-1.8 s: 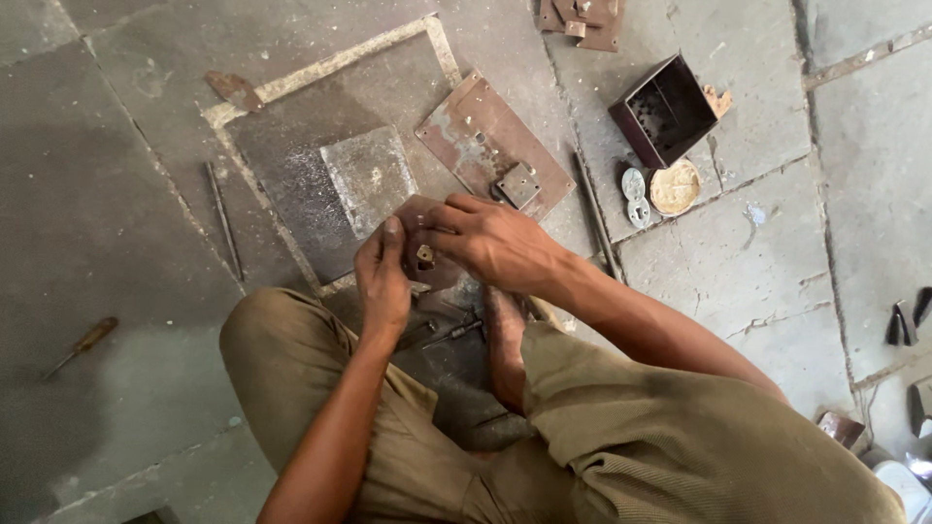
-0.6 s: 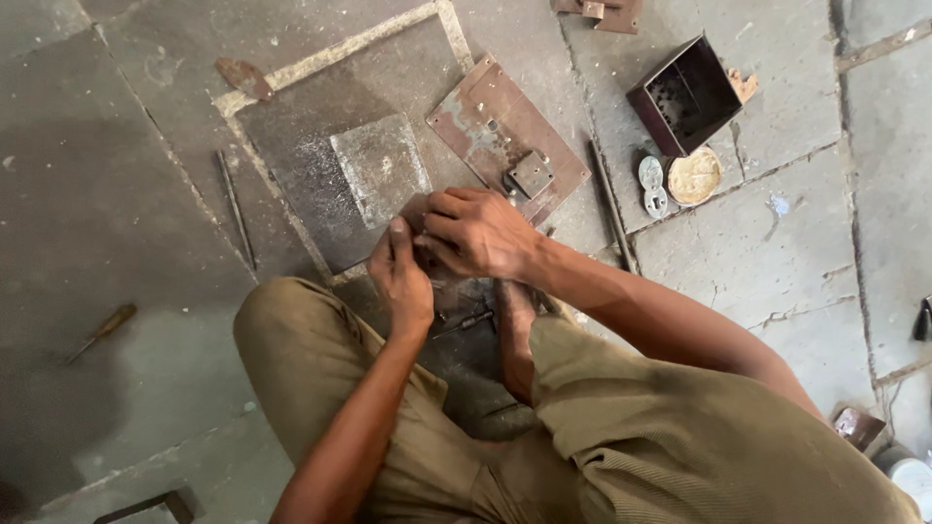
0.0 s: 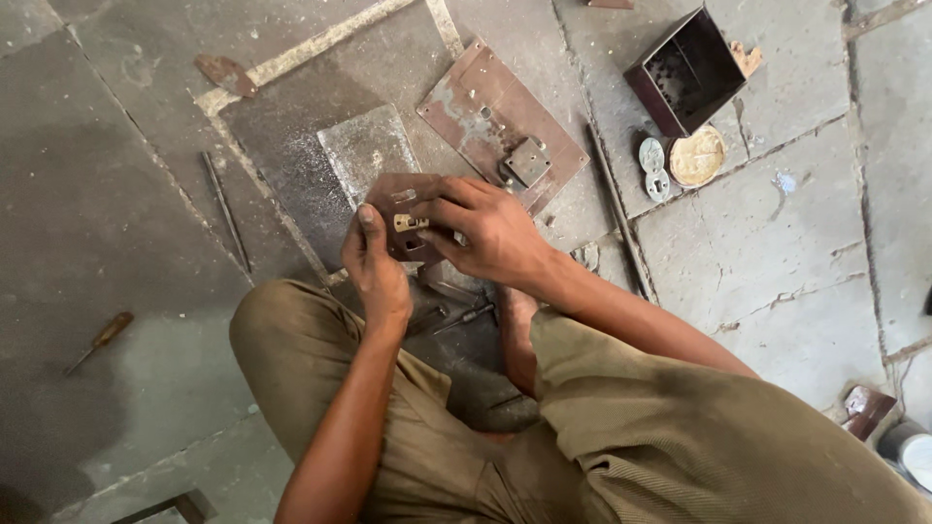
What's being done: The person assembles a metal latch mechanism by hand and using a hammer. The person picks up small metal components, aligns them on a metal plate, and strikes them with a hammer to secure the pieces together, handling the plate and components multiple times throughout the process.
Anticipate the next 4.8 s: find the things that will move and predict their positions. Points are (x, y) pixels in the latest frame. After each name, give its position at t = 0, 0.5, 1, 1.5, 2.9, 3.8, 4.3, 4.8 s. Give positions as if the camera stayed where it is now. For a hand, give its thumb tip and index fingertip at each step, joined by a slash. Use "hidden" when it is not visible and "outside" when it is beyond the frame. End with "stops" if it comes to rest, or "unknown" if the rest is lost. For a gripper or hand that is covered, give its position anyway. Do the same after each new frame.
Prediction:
small brass piece: (409, 223) (408, 221) (406, 223) (405, 222) (402, 222) (402, 224) (415, 204) (425, 217)
left hand: (363, 214)/(392, 209) (375, 215)/(388, 222) (368, 212)/(388, 220) (370, 223)/(376, 207) (363, 225)/(372, 203) (366, 224)/(372, 205) (405, 226)/(396, 193) (390, 218)/(411, 211)
right hand: (432, 238)/(419, 213) (526, 161)/(524, 145) (528, 156)/(522, 148) (528, 155)/(521, 139) (505, 156)/(514, 142) (465, 199)/(457, 198) (448, 216)/(457, 196) (441, 232)/(430, 203)

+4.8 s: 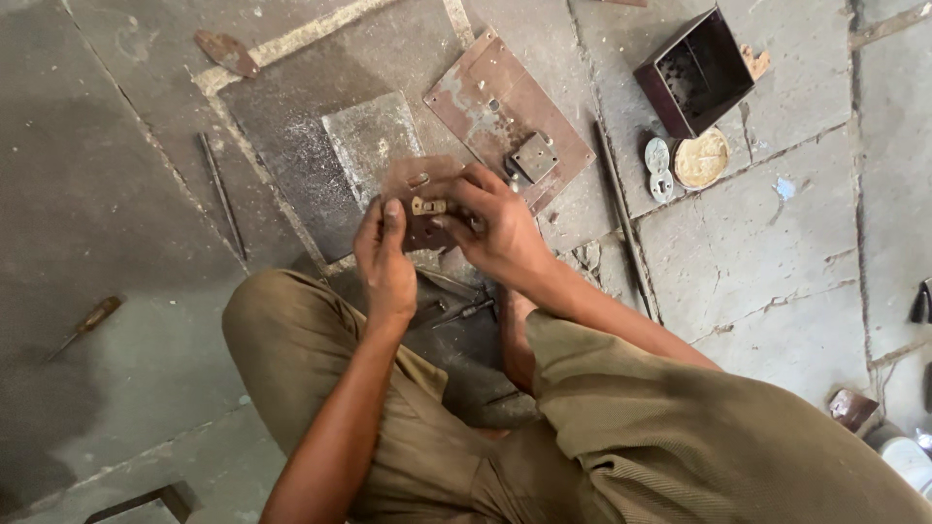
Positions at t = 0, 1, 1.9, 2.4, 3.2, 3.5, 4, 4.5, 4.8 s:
octagonal brown latch plate: (422, 204) (413, 204) (411, 208) (411, 208) (409, 210) (403, 206) (435, 215) (332, 168) (336, 154)
small brass piece: (428, 205) (417, 208) (414, 211) (414, 210) (412, 213) (407, 207) hidden hidden hidden
wooden-handled hammer: (520, 243) (520, 243) (520, 243) (520, 243) (520, 243) (520, 243) (520, 243) (513, 243) (494, 216)
left hand: (393, 205)/(413, 200) (388, 204)/(394, 187) (389, 204)/(397, 193) (391, 204)/(401, 198) (391, 203)/(403, 197) (386, 201)/(396, 193) (404, 220)/(420, 206) (308, 160)/(304, 153) (323, 152)/(322, 144)
right hand: (445, 221)/(435, 191) (445, 211)/(442, 198) (456, 218)/(434, 200) (444, 213)/(431, 200) (448, 222)/(425, 210) (466, 231)/(422, 210) (462, 212)/(450, 206) (519, 273)/(537, 254) (504, 266)/(514, 221)

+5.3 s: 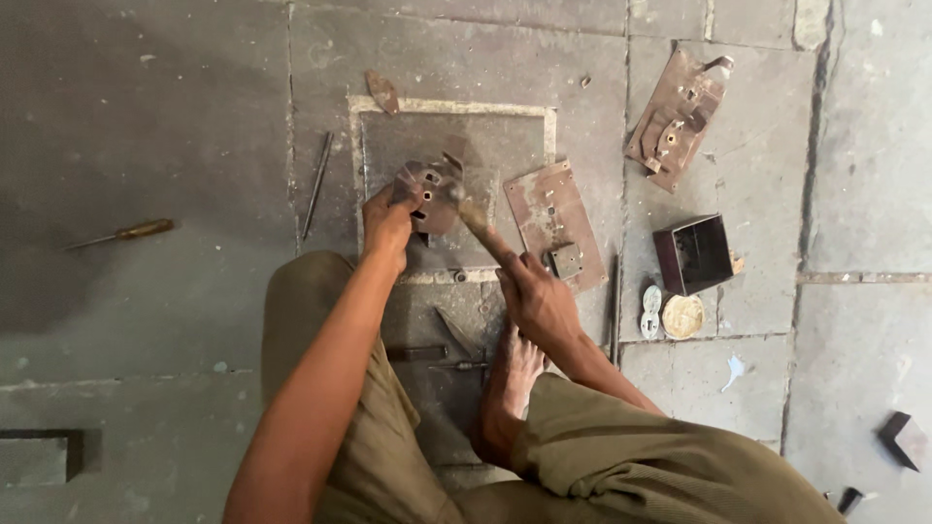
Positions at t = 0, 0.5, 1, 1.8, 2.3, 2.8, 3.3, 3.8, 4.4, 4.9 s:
octagonal brown latch plate: (430, 198) (429, 202) (429, 204) (430, 201) (433, 199) (437, 203) (435, 216) (431, 205) (433, 207) (473, 260)
wooden-handled hammer: (484, 229) (489, 228) (497, 216) (614, 226) (531, 211) (488, 233) (483, 234) (500, 208) (531, 238) (534, 216)
left hand: (420, 196)/(421, 192) (415, 190)/(420, 189) (415, 187)/(420, 187) (417, 193)/(417, 205) (419, 191)/(420, 198) (423, 190)/(421, 203) (422, 197)/(419, 212) (418, 199)/(417, 210) (420, 198)/(419, 213) (418, 244)/(438, 242)
right hand: (504, 277)/(502, 239) (506, 271)/(499, 227) (522, 261)/(513, 219) (571, 272)/(557, 235) (556, 262)/(542, 240) (527, 258)/(516, 233) (511, 268)/(502, 232) (515, 266)/(507, 230) (526, 277)/(542, 250) (503, 261)/(518, 243)

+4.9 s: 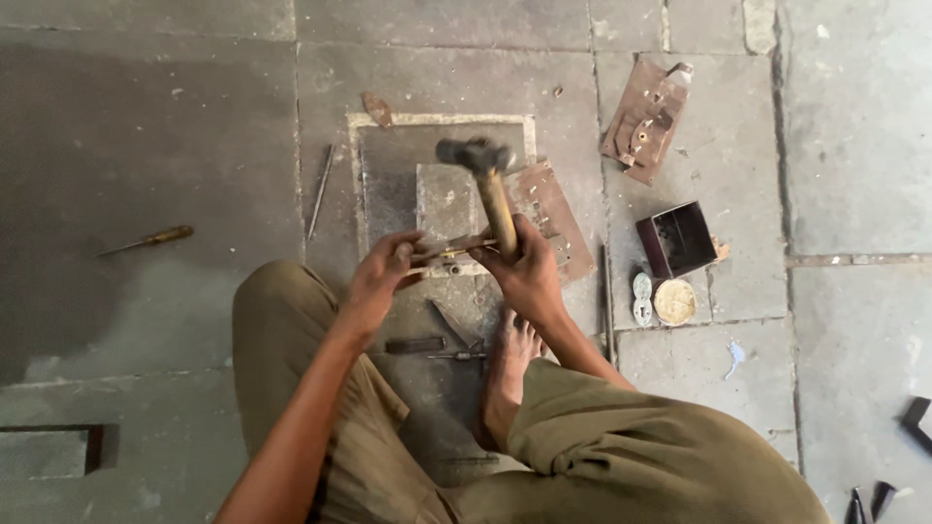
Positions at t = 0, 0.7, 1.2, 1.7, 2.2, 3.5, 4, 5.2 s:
octagonal brown latch plate: (449, 253) (414, 235) (416, 236) (415, 234) (408, 238) (454, 258) hidden hidden
small brass piece: (450, 253) (416, 234) (416, 235) (417, 233) (410, 237) hidden hidden hidden
wooden-handled hammer: (495, 204) (483, 218) (474, 229) (489, 236) (467, 264) (516, 345) stops
rectangular rusty plate with lock block: (545, 224) (545, 224) (545, 224) (545, 224) (545, 224) (509, 260) (486, 270) (493, 267)
left hand: (395, 240)/(417, 241) (408, 218)/(402, 219) (409, 219)/(406, 223) (408, 218)/(405, 222) (402, 217)/(396, 220) (442, 219)/(460, 230) (471, 237)/(476, 246) (474, 237)/(484, 245)
right hand: (476, 251)/(489, 234) (504, 266)/(514, 215) (492, 272)/(480, 235) (492, 271)/(485, 236) (487, 299)/(475, 254) (535, 289)/(546, 267) (509, 295)/(522, 275) (523, 293)/(507, 282)

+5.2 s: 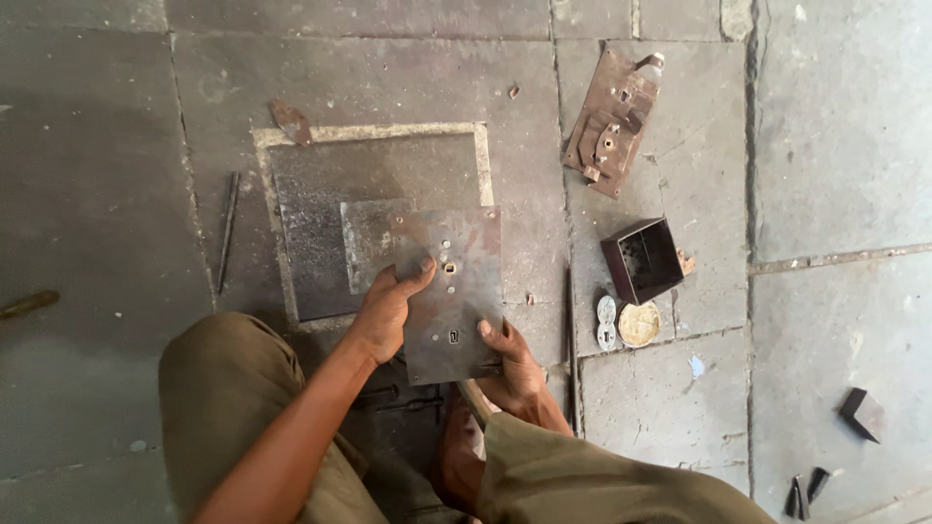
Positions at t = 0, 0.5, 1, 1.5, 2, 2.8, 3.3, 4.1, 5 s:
octagonal brown latch plate: hidden (429, 260) (431, 273) (428, 270) (453, 277) (439, 266) (428, 286) (355, 228) (354, 233)
small brass piece: hidden (436, 259) (431, 273) (429, 271) (455, 277) (442, 269) hidden hidden hidden
wooden-handled hammer: (475, 400) (475, 400) (475, 400) (475, 400) (475, 400) (475, 400) (470, 357) (463, 288) (411, 299)
rectangular rusty plate with lock block: (450, 294) (504, 271) (521, 216) stops
left hand: (426, 263)/(439, 265) (377, 237)/(430, 240) (422, 261)/(430, 262) (416, 259)/(426, 262) (428, 262)/(446, 274) (421, 275)/(452, 281) (423, 281)/(419, 281) (347, 223)/(346, 221) (350, 221)/(350, 222)
right hand: (484, 325)/(466, 303) (524, 318)/(550, 274) (594, 270)/(602, 250) (646, 264)/(646, 251) (527, 283)/(530, 271) (443, 308)/(445, 275) (459, 306)/(444, 288) (477, 328)/(482, 289) (426, 299)/(397, 270)

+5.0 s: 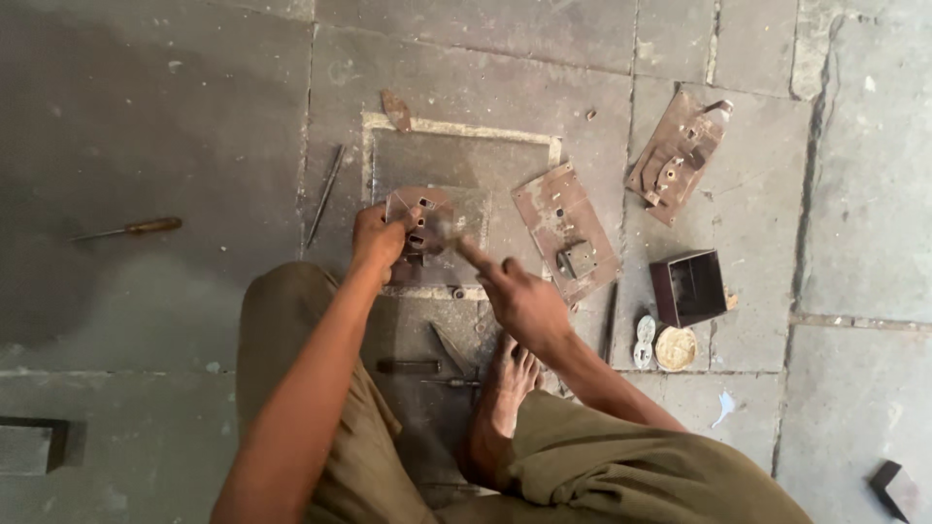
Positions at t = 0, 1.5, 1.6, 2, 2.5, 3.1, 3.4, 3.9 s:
octagonal brown latch plate: (419, 221) (417, 214) (421, 209) (425, 208) (416, 208) (424, 217) (424, 208) (420, 188)
wooden-handled hammer: (478, 259) (486, 232) (499, 203) (507, 204) (529, 224) (483, 243) (476, 241) (500, 265)
left hand: (419, 210)/(417, 212) (414, 194)/(415, 191) (416, 197)/(415, 198) (419, 206)/(415, 204) (415, 205)/(415, 204) (420, 196)/(417, 198) stops
right hand: (485, 270)/(467, 236) (502, 250)/(491, 210) (514, 240)/(507, 200) (513, 254)/(508, 226) (512, 259)/(514, 227) (487, 258)/(485, 228) (481, 267)/(475, 228) (496, 287)/(507, 243)

